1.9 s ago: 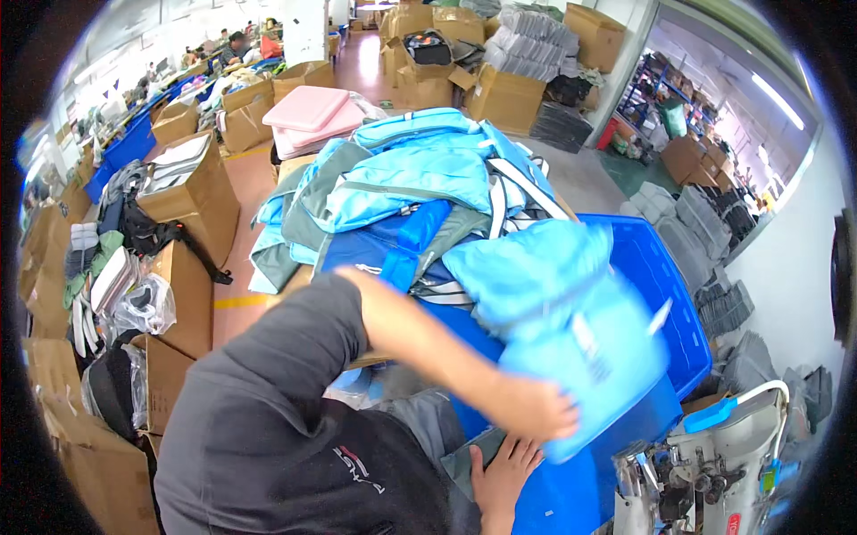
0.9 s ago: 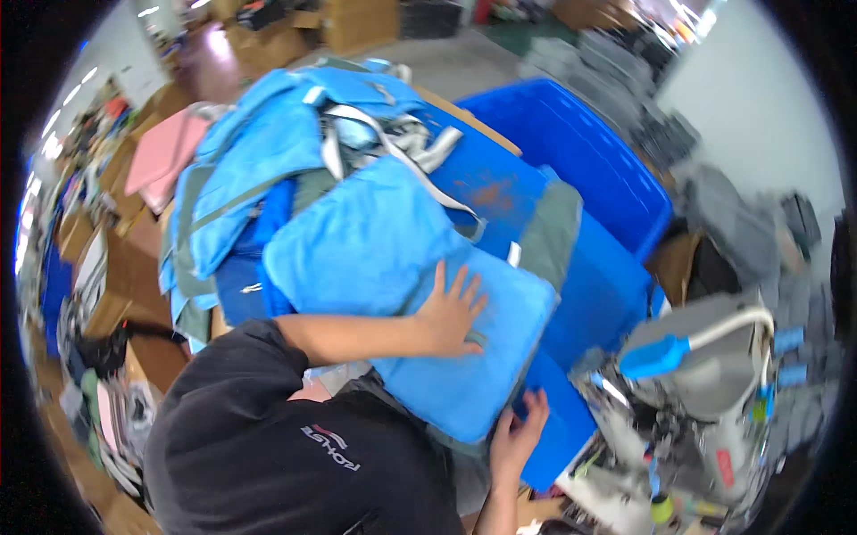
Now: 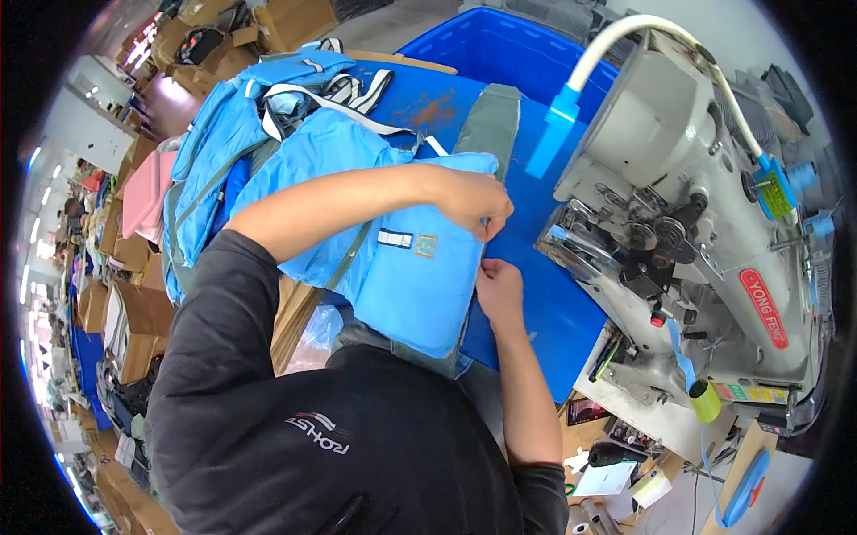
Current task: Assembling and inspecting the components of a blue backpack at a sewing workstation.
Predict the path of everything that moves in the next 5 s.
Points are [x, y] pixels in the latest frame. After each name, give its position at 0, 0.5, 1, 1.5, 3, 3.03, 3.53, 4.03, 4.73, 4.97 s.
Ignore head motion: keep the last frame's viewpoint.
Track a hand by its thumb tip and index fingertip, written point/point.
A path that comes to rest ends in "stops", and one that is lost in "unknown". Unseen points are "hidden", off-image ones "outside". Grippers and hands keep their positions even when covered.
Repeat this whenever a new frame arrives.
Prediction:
light blue backpack panel: [375, 247] [377, 230] [391, 228] [356, 176] [321, 213] [322, 214] [356, 184] [383, 264] [393, 257] [392, 253]
gray-green fabric strip: [489, 134] [489, 251] [519, 251] [466, 262] [419, 275] [421, 275] [475, 267] [501, 262] [512, 298] [507, 269]
left hand: [478, 241]/[481, 239] [481, 242]/[483, 237] [510, 235]/[507, 223] [422, 270]/[427, 255] [403, 321]/[378, 286] [406, 315]/[381, 284] [444, 265]/[432, 242] [479, 254]/[478, 222] [481, 265]/[486, 224] [476, 261]/[481, 222]
right hand: [470, 266]/[477, 262] [480, 267]/[485, 260] [513, 272]/[522, 263] [480, 313]/[481, 297] [453, 331]/[451, 299] [455, 330]/[453, 298] [493, 303]/[488, 273] [502, 298]/[510, 269] [525, 292]/[529, 272] [514, 291]/[514, 278]

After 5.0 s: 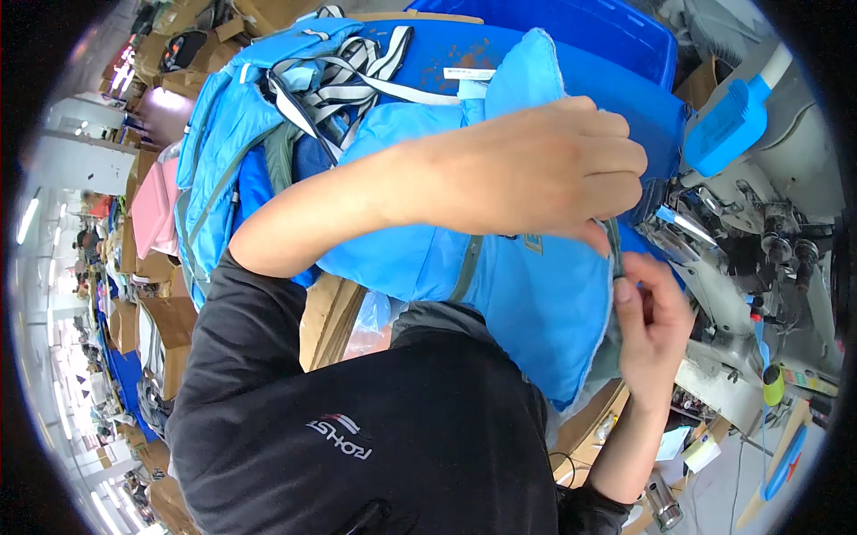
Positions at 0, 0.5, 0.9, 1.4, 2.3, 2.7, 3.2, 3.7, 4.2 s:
light blue backpack panel: [471, 247] [430, 138] [397, 172] [400, 165] [494, 235] [498, 225] [498, 188] [509, 180] [511, 176]
gray-green fabric strip: [613, 261] [564, 258] [527, 253] [532, 253] [528, 63] [535, 71] [564, 346] [585, 345] [570, 339]
left hand: [581, 255]/[590, 209] [528, 268]/[531, 251] [487, 281]/[474, 283] [487, 274]/[488, 279] [643, 194]/[631, 177] [664, 169]/[654, 162] [502, 206]/[489, 154] [587, 315]/[617, 291] [602, 293]/[632, 272]
right hand: [615, 282]/[614, 266] [574, 324]/[585, 295] [575, 340]/[565, 311] [577, 341]/[569, 312] [636, 264]/[626, 248] [661, 241]/[653, 224] [654, 232]/[646, 224] [638, 282]/[637, 273] [636, 271]/[636, 257]

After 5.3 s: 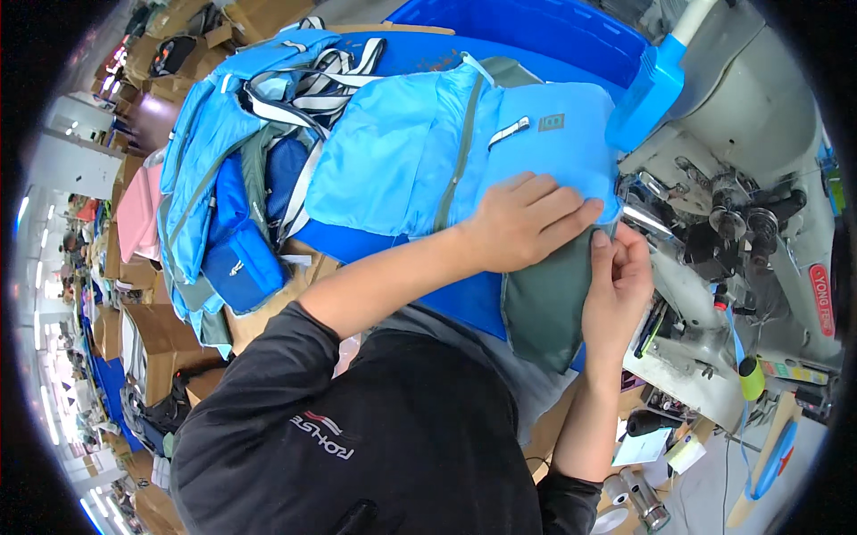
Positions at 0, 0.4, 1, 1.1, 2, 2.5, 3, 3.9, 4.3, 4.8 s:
light blue backpack panel: [462, 154] [465, 147] [464, 183] [463, 183] [473, 192] [484, 202] [487, 219] [459, 221] [462, 238] [470, 235]
gray-green fabric strip: [546, 301] [550, 297] [551, 330] [553, 332] [563, 320] [554, 340] [599, 281] [593, 290] [593, 290] [595, 267]
left hand: [568, 231]/[600, 207] [560, 221]/[587, 207] [586, 258]/[607, 221] [572, 259]/[603, 215] [555, 273]/[582, 229] [584, 265]/[598, 226] [446, 121]/[421, 97] [470, 350]/[578, 293] [524, 337]/[568, 285] [523, 320]/[568, 291]
right hand: [600, 234]/[603, 228] [602, 240]/[606, 236] [606, 239]/[610, 232] [608, 242]/[612, 234] [598, 251]/[607, 245] [601, 239]/[600, 226] [538, 300]/[570, 274] [518, 351]/[512, 344] [536, 373]/[533, 356] [589, 261]/[596, 246]

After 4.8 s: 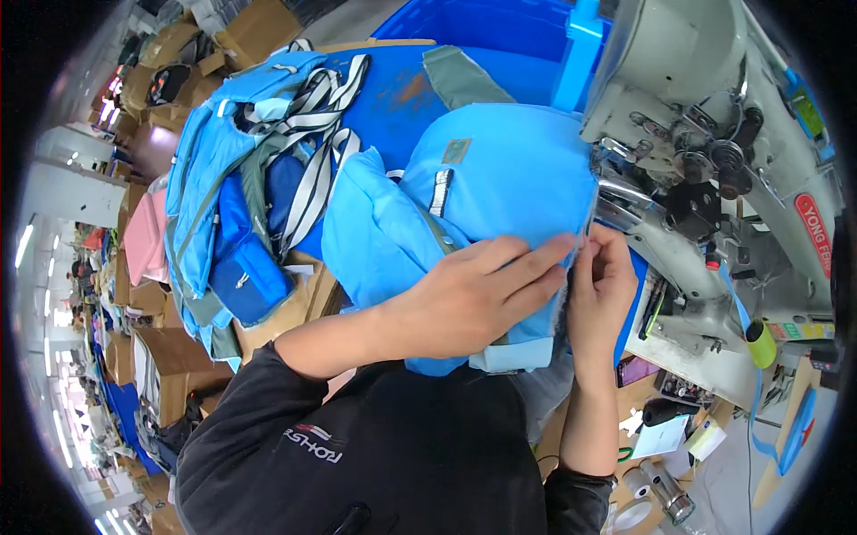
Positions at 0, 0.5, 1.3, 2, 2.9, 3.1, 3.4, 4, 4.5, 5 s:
light blue backpack panel: [455, 227] [453, 232] [466, 199] [457, 181] [470, 203] [467, 204] [465, 197] [464, 190] [461, 188] [450, 180]
gray-green fabric strip: [583, 247] [454, 78] [450, 64] [420, 81] [437, 64] [446, 66] [447, 67] [453, 66] [461, 70] [439, 65]
left hand: [512, 304]/[554, 270] [531, 315]/[570, 270] [555, 253]/[593, 207] [612, 234]/[624, 210] [562, 256]/[593, 218] [569, 255]/[600, 222] [562, 255]/[591, 232] [552, 241]/[582, 219] [547, 231]/[577, 208] [557, 218]/[592, 200]
right hand: [576, 243]/[582, 228] [583, 249]/[583, 224] [594, 227]/[594, 206] [611, 216]/[612, 194] [585, 242]/[585, 227] [588, 234]/[588, 220] [586, 230]/[585, 214] [588, 225]/[584, 208] [579, 234]/[576, 216] [588, 224]/[585, 206]

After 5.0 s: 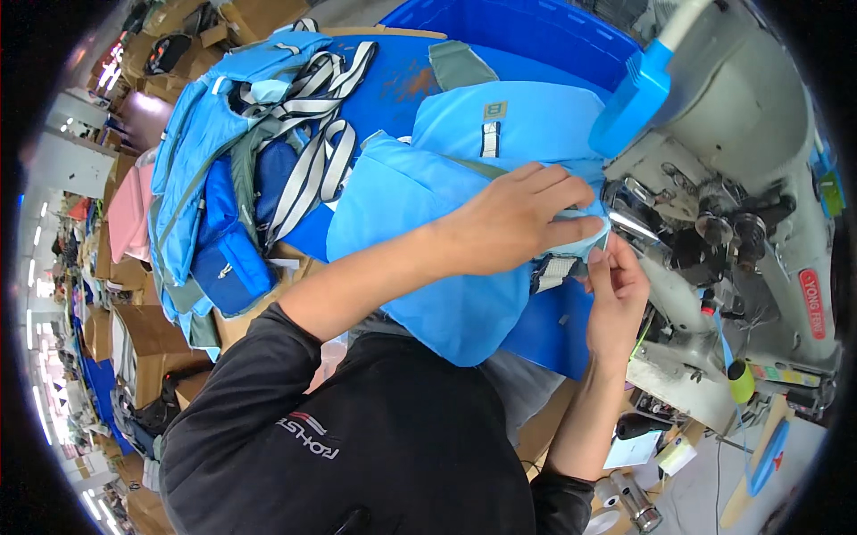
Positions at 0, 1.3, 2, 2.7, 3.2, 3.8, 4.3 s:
light blue backpack panel: [455, 187] [458, 153] [456, 156] [465, 164] [473, 156] [476, 147] [470, 153]
gray-green fabric strip: [459, 64] [580, 244] [574, 240] [480, 60] [482, 57] [483, 57] [468, 51]
left hand: [562, 240]/[601, 227] [530, 244]/[555, 226] [539, 236]/[571, 217] [555, 254]/[587, 238] [565, 235]/[594, 223] [555, 227]/[586, 216] [561, 234]/[577, 222]
right hand: [591, 248]/[590, 229] [587, 244]/[583, 226] [576, 246]/[583, 263] [581, 250]/[577, 257] [589, 233]/[580, 235] [588, 233]/[582, 234] [613, 231]/[593, 241]

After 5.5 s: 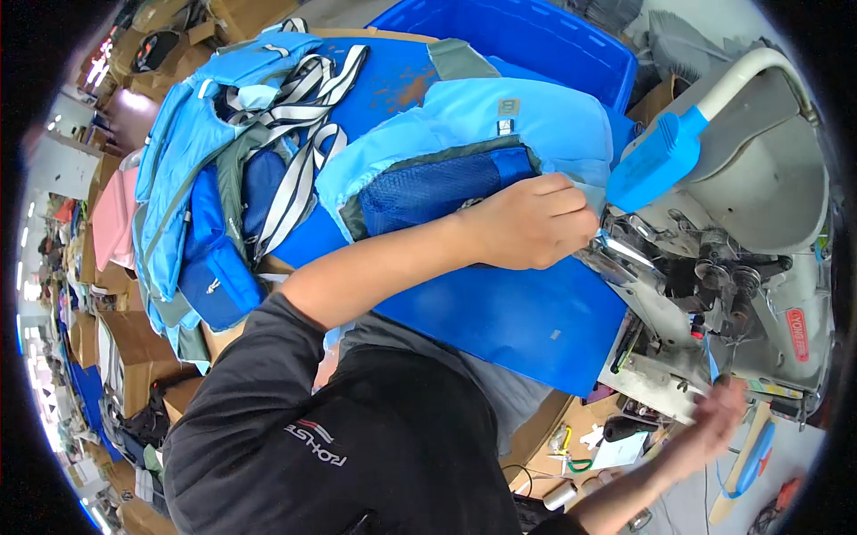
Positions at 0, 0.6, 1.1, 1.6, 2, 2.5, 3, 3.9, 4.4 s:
light blue backpack panel: [462, 160] [461, 162] [484, 140] [470, 145] [463, 155] [464, 174] [455, 172] [451, 165] [454, 160]
gray-green fabric strip: [459, 60] [452, 58] [476, 64] [489, 71] [515, 85] [513, 86] [491, 77] [486, 69] [486, 71]
left hand: [572, 242]/[583, 229] [568, 244]/[574, 233] [549, 216]/[582, 211] [543, 234]/[591, 233] [539, 232]/[588, 238] [555, 261]/[593, 245] [563, 266]/[586, 249] [569, 265]/[587, 249] [571, 257]/[578, 243]
right hand: [714, 396]/[710, 381] [802, 404]/[800, 393] [574, 286]/[591, 282] [559, 249]/[560, 261] [564, 250]/[566, 266] [573, 262]/[573, 266] [588, 259]/[583, 256] [596, 254]/[588, 254] [589, 254]/[586, 253]

